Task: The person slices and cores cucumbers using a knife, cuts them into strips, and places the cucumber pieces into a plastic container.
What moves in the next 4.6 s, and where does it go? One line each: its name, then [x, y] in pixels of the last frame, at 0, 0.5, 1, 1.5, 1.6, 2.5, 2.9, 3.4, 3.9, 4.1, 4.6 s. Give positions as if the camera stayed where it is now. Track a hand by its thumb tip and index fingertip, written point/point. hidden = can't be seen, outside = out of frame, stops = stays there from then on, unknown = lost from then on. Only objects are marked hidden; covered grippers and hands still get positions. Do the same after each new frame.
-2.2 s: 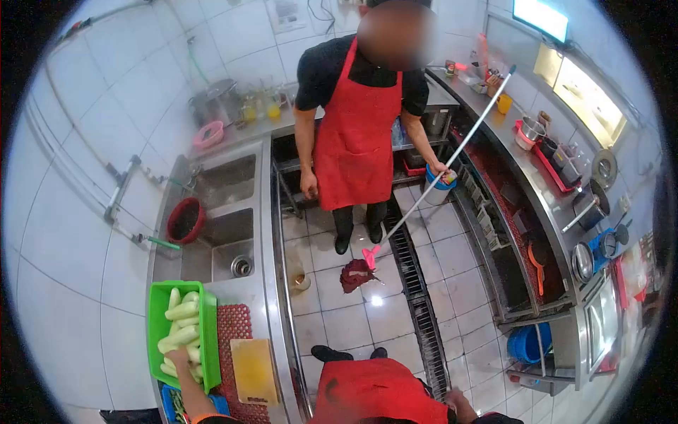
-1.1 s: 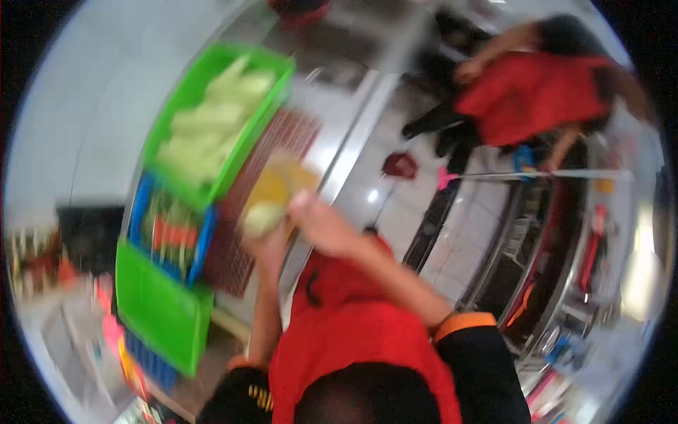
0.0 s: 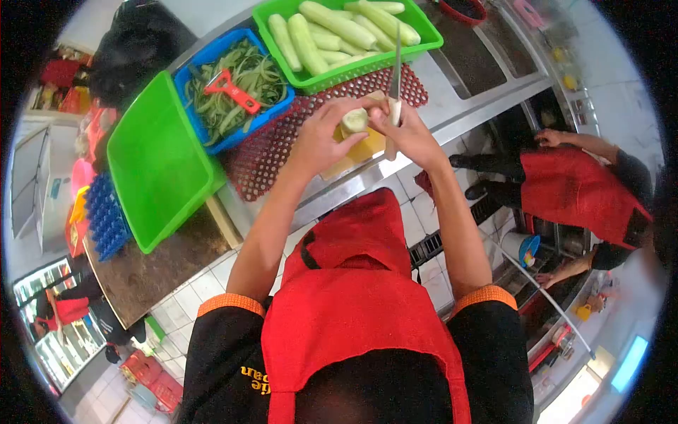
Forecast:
white-handled knife: [396, 90] [426, 121] [393, 116] [396, 117] [386, 133] [354, 133] [354, 133] [357, 124] [357, 126] [356, 128] [356, 134]
peeled cucumber: [355, 121] [367, 108] [364, 104] [348, 113] [349, 114] [350, 115] [350, 115] [355, 114] [360, 120] stops
left hand: [364, 137]/[362, 103] [321, 128]/[298, 102] [360, 125]/[356, 97] [346, 130]/[345, 113] [346, 131]/[345, 115] [342, 129]/[344, 114] [341, 127]/[344, 114] [347, 125]/[349, 114] [358, 132]/[361, 107] [370, 128]/[375, 114] [376, 97]/[365, 111]
right hand: [368, 112]/[360, 106] [401, 102]/[404, 98] [356, 125]/[377, 109] [389, 145]/[392, 149] [383, 151]/[388, 151] [353, 167]/[364, 168] [356, 168]/[366, 167] [360, 156]/[367, 151] [355, 159]/[362, 151] [349, 156]/[356, 147] [356, 164]/[359, 162]

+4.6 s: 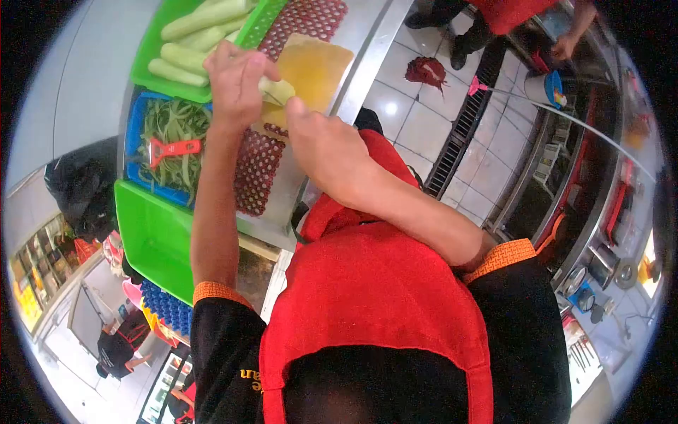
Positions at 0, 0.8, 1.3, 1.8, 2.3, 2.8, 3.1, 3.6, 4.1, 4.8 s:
white-handled knife: [280, 103] [290, 103] [294, 104] [303, 112] [365, 120] [363, 89] [325, 99] [277, 131] [273, 126] [291, 209]
peeled cucumber: [275, 91] [289, 95] [290, 97] [282, 96] [257, 67] [258, 90] [190, 81] [139, 98] [160, 105] [78, 256]
peeled cucumber half: hidden hidden hidden hidden [282, 99] [281, 79] stops
left hand: [262, 58]/[270, 75] [271, 62]/[284, 80] [272, 68]/[286, 85] [259, 68]/[277, 82] [278, 67]/[259, 61] [272, 64]/[264, 67] [125, 79]/[189, 37] [64, 133]/[108, 56] [81, 124]/[123, 57] unknown
right hand: [302, 130]/[306, 125] [303, 127]/[305, 120] [301, 116]/[303, 115] [318, 127]/[319, 127] [371, 143]/[381, 143] [365, 106]/[372, 115] [331, 132]/[341, 130] [303, 175]/[306, 163] [292, 168]/[294, 151] [265, 215]/[209, 198]

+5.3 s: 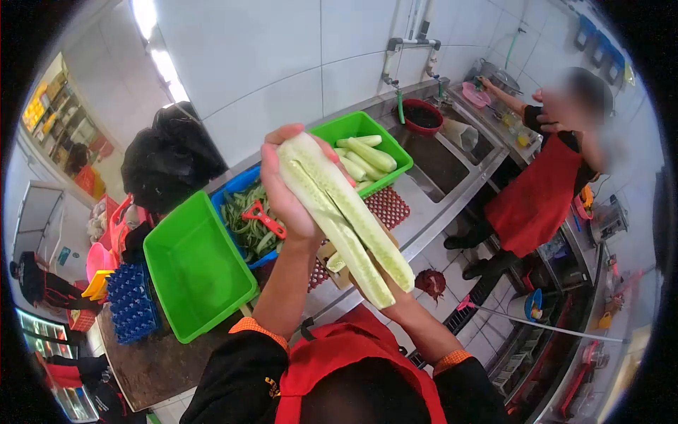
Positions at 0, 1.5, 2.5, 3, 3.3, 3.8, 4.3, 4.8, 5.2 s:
white-handled knife: hidden [330, 135] [388, 224] [397, 231] [401, 235] [323, 169] [170, 247] [159, 284] [163, 279]
peeled cucumber: [341, 214] [351, 179] [339, 252] [303, 260] [253, 259] [212, 260] [202, 306] [192, 332] [196, 330]
left hand: [256, 151]/[295, 127] [372, 180]/[352, 169] [354, 242]/[346, 239] [289, 248]/[310, 244] [238, 248]/[257, 238] [192, 257]/[215, 242] [182, 303]/[190, 273] [174, 328]/[183, 299] [179, 322]/[189, 294]
right hand: [352, 275]/[353, 234] [368, 163]/[372, 156] [380, 215]/[378, 216] [392, 243]/[393, 238] [404, 225]/[403, 232] [323, 175]/[321, 178] [178, 232]/[187, 223] [160, 275]/[174, 262] [166, 273]/[182, 260]

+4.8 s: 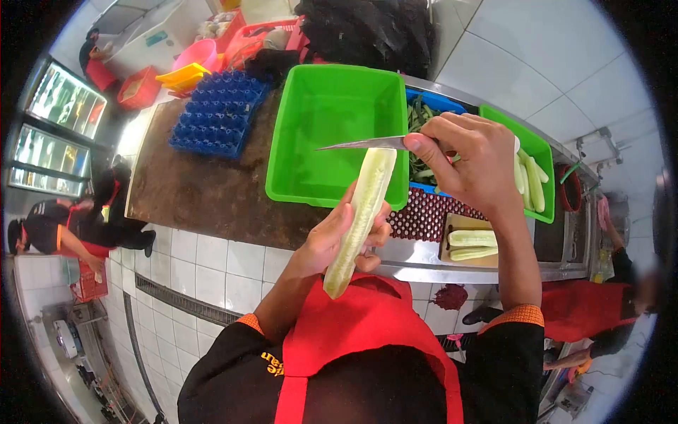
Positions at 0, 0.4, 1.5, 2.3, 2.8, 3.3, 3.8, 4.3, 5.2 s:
white-handled knife: [387, 143] [395, 142] [384, 186] [352, 258] [347, 297] [400, 232] [489, 147] [476, 164] [492, 275]
peeled cucumber: [360, 220] [365, 221] [366, 237] [355, 245] [354, 250] [402, 168] [430, 122] [393, 126] [391, 164]
left hand: [344, 201]/[375, 176] [358, 200]/[382, 174] [348, 204]/[385, 202] [336, 216]/[375, 218] [340, 216]/[364, 230] [404, 135]/[418, 152] [445, 110]/[441, 105] [398, 99]/[410, 104] [407, 147]/[401, 131]
right hand: [411, 141]/[434, 143] [418, 146]/[441, 150] [400, 187]/[417, 191] [368, 260]/[379, 259] [363, 296]/[376, 295] [415, 227]/[426, 236] [487, 148]/[477, 161] [465, 168]/[465, 174] [504, 260]/[504, 261]

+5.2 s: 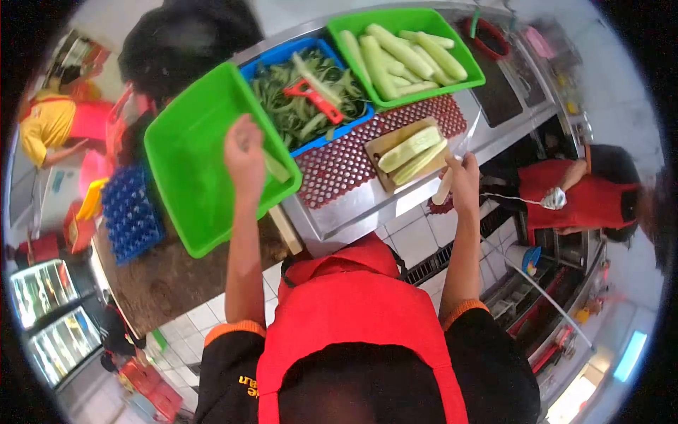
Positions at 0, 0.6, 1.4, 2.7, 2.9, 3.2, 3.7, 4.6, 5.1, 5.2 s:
white-handled knife: [447, 178] [429, 187] [433, 155] [350, 134] [357, 164] [365, 195] [371, 235] [334, 133] [323, 46] [314, 50]
peeled cucumber quarter strip: [420, 163] [425, 162] [389, 162] [360, 184] [359, 191] [359, 193] [362, 193] [286, 81] [271, 55] [272, 52]
cucumber seed core strip: hidden hidden hidden hidden hidden hidden hidden [303, 105] [294, 90] [295, 87]
left hand: [259, 130]/[248, 118] [406, 177]/[404, 168] [365, 130]/[394, 119] [326, 166]/[355, 145] [321, 176]/[350, 155] [321, 179]/[347, 154] [334, 178]/[358, 157] [276, 66]/[292, 69] [272, 42]/[263, 37] [271, 39]/[263, 32]
right hand: [450, 156]/[451, 156] [431, 159]/[435, 153] [421, 147]/[417, 157] [367, 126]/[372, 123] [368, 157]/[373, 152] [379, 189]/[383, 183] [387, 231]/[389, 224] [346, 125]/[352, 126] [322, 57]/[331, 67] [306, 67]/[318, 69]

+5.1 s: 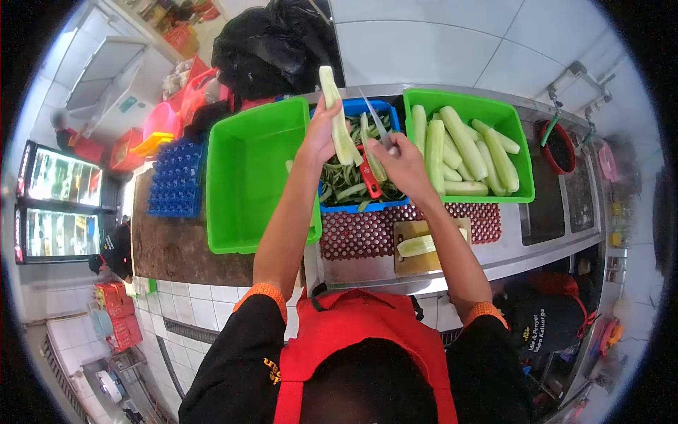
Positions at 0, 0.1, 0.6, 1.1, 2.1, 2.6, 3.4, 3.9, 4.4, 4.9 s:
white-handled knife: [380, 127] [372, 126] [415, 153] [472, 234] [461, 274] [465, 260] [469, 219] [355, 195] [354, 183] [354, 197]
peeled cucumber half: [426, 245] [426, 245] [426, 245] [426, 245] [426, 245] [429, 257] [278, 126] [289, 111] [308, 126] [298, 133]
peeled cucumber quarter strip: [336, 114] [337, 113] [285, 140] [291, 192] [283, 201] stops
cucumber seed core strip: [352, 148] [353, 146] [360, 136] [360, 136] [360, 136] [360, 136] hidden hidden hidden hidden
left hand: [340, 101]/[337, 91] [340, 99]/[337, 88] [282, 119]/[293, 119] [289, 189]/[281, 175] [431, 261]/[443, 235] [430, 256]/[434, 239] [264, 121]/[349, 103] [218, 117]/[295, 70] [256, 126]/[332, 92] [162, 96]/[272, 35]
right hand: [373, 140]/[381, 149] [358, 143]/[372, 144] [407, 153]/[408, 152] [470, 232]/[468, 231] [462, 259]/[467, 254] [462, 252]/[471, 246] [460, 246]/[464, 221] [353, 245]/[360, 227] [348, 219]/[360, 202] [325, 229]/[334, 186]

